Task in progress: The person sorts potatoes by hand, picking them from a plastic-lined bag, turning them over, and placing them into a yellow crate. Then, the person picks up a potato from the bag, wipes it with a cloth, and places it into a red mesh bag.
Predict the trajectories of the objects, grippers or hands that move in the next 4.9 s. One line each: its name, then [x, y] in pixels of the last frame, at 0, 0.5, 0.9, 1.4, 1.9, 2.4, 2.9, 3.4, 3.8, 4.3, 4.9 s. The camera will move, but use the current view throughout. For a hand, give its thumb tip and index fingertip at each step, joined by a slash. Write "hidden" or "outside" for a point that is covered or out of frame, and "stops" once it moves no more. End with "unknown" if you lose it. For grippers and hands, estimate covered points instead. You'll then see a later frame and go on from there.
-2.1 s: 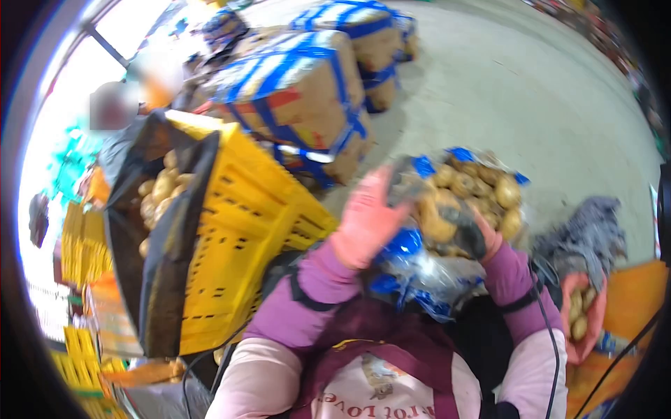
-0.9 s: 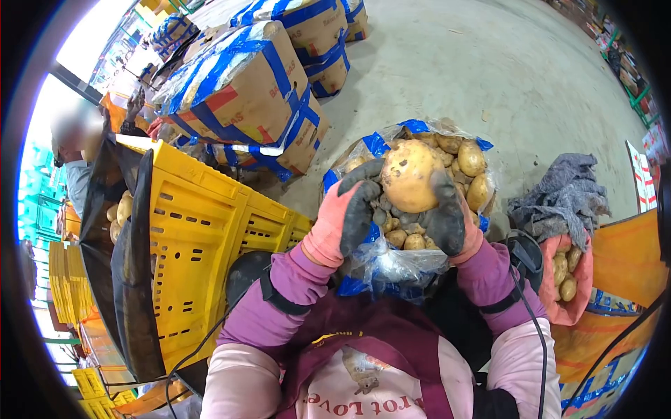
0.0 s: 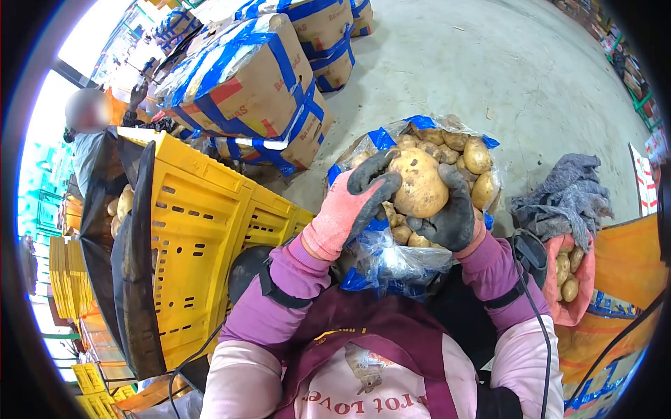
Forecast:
large round potato with dark spots: [417, 182] [420, 180] [416, 181] [431, 181] [428, 192] [422, 199] [418, 203] [434, 179] [440, 181] [405, 191] [346, 122]
left hand: [390, 181]/[393, 163] [398, 197]/[398, 165] [404, 200]/[387, 155] [386, 176]/[386, 148] [397, 196]/[401, 159] [398, 194]/[401, 164] [388, 193]/[386, 181] [381, 199]/[383, 174] [393, 179]/[380, 143] [379, 179]/[374, 158] [365, 192]/[370, 182]
right hand: [411, 220]/[438, 169] [411, 221]/[435, 169] [439, 173]/[403, 171] [454, 166]/[405, 172] [416, 228]/[399, 183] [446, 183]/[412, 171] [438, 198]/[408, 172] [461, 171]/[430, 149] [443, 201]/[425, 169] [445, 183]/[401, 183] [390, 103]/[338, 104]

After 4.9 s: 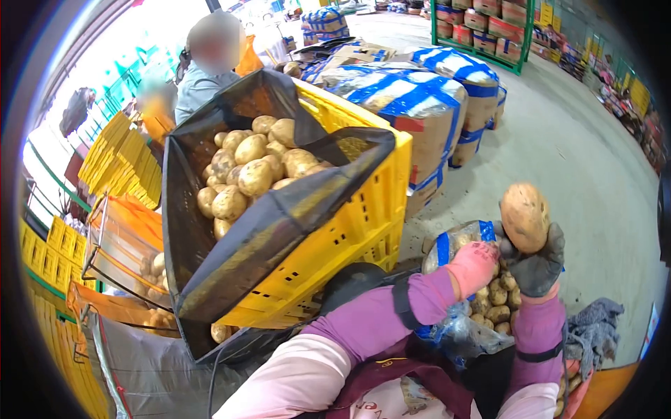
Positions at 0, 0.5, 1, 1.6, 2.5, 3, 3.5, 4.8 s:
large round potato with dark spots: [524, 218] [274, 182] hidden hidden hidden hidden hidden hidden
left hand: [487, 265]/[489, 260] [497, 271]/[503, 266] [482, 253]/[496, 217] [493, 254]/[496, 224] [500, 287]/[509, 252] [501, 284]/[511, 254] [503, 277]/[510, 253] [503, 274]/[517, 249]
right hand: [557, 222]/[520, 202] [329, 191]/[342, 159] [539, 237]/[544, 230] [504, 277]/[515, 273] [512, 296]/[523, 264] [505, 296]/[519, 264] [510, 295]/[530, 260] [528, 290]/[522, 273]

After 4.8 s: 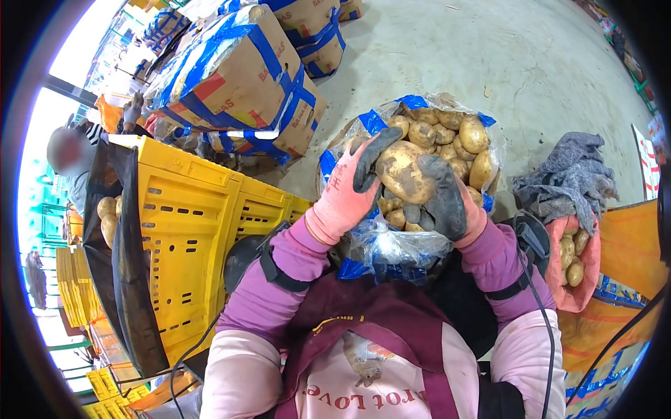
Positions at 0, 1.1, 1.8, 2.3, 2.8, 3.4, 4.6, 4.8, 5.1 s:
large oval muddy potato: [405, 172] [407, 165] [409, 168] [411, 166] [391, 153] [408, 158] [392, 155] [416, 147] [412, 142]
grey cloth: [566, 178] [566, 178] [566, 178] [566, 178] [566, 178] [566, 178] [577, 178] [581, 168] [556, 154]
left hand: [378, 177]/[381, 137] [400, 176]/[394, 132] [380, 169]/[389, 142] [381, 170]/[383, 139] [372, 152]/[392, 135] [372, 165]/[379, 135] [383, 136]/[390, 132] [408, 127]/[414, 123] [405, 120]/[414, 117]
right hand: [421, 184]/[405, 162] [424, 175]/[411, 149] [414, 186]/[412, 152] [428, 192]/[411, 152] [424, 182]/[430, 128] [412, 201]/[415, 145] [596, 202]/[606, 194] [611, 163]/[613, 148] [505, 207]/[498, 145]

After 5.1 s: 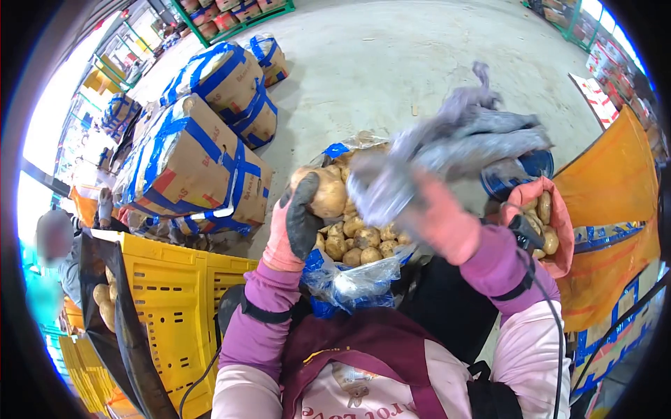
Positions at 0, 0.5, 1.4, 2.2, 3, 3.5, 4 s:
large oval muddy potato: [319, 193] [291, 206] hidden [322, 221] [295, 215] [304, 224] hidden
grey cloth: [446, 152] [439, 174] [318, 190] [325, 190] [331, 192] [324, 193] [326, 199]
left hand: [304, 178]/[317, 171] [277, 193]/[291, 190] [316, 214]/[322, 191] [321, 221]/[321, 189] [271, 192]/[303, 181] [291, 200]/[303, 186] [295, 199]/[322, 185]
right hand: [399, 221]/[380, 171] [433, 143]/[432, 139] [332, 223]/[333, 184] [331, 224]/[324, 187] [372, 159]/[329, 166] [333, 247]/[328, 189] [329, 231]/[322, 181]

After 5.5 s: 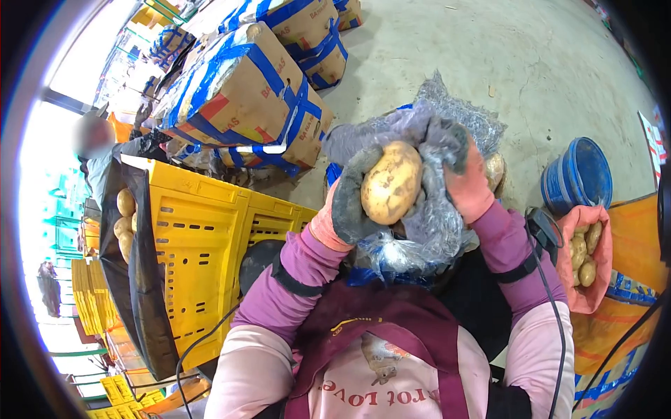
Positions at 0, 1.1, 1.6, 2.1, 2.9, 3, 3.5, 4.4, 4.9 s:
large oval muddy potato: [391, 183] [391, 192] [377, 170] [350, 164] [124, 254] [145, 275] hidden hidden hidden
grey cloth: [428, 162] [423, 160] [535, 91] [512, 193] stops
smooth pale potato: hidden hidden hidden hidden hidden hidden hidden [422, 210] [431, 229]
left hand: [359, 152]/[385, 151] [392, 203]/[401, 167] [383, 188]/[365, 138] [340, 161]/[343, 133] [276, 132]/[279, 112] [261, 143]/[266, 117] [247, 147]/[267, 130] [372, 261]/[373, 255] [369, 292]/[370, 284]
right hand: [437, 157]/[429, 132] [431, 202]/[436, 148] [615, 133]/[623, 131] [530, 163]/[543, 124] [125, 261]/[132, 230] [145, 243]/[146, 206] [351, 126]/[354, 105] [420, 238]/[423, 221] [423, 228]/[436, 218]

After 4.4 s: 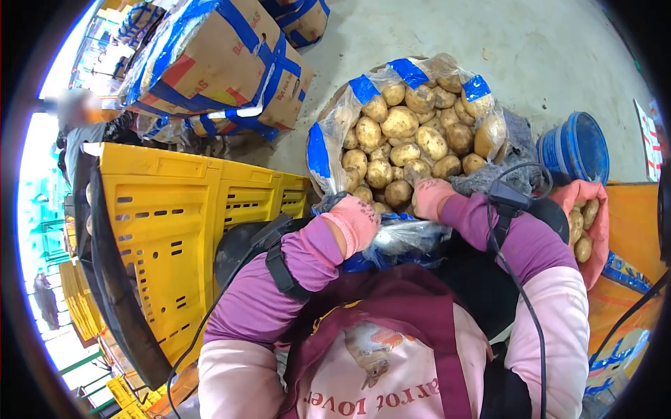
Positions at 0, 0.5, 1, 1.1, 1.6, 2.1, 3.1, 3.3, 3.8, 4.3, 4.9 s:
smooth pale potato: [416, 173] [430, 195] [436, 148] [426, 147] [397, 124] [418, 137] hidden hidden hidden hidden hidden
oblong speckled potato: hidden hidden hidden hidden hidden hidden hidden hidden [419, 146] [398, 146] [408, 144]
left hand: [366, 232]/[366, 225] [361, 264]/[362, 254] [387, 207]/[387, 150] [404, 197]/[387, 121] [405, 168]/[384, 95] [366, 134]/[381, 114] [350, 191]/[338, 172] [342, 168]/[317, 129] [351, 159]/[321, 119] [390, 190]/[388, 112] [411, 185]/[401, 109]
right hand: [416, 204]/[418, 185] [422, 194]/[433, 183] [453, 111]/[397, 144] [454, 107]/[400, 141] [439, 120]/[432, 82] [436, 170]/[424, 102] [276, 49]/[274, 30] [414, 161]/[416, 146] [403, 169]/[411, 137] [452, 129]/[401, 131] [443, 148]/[416, 141]

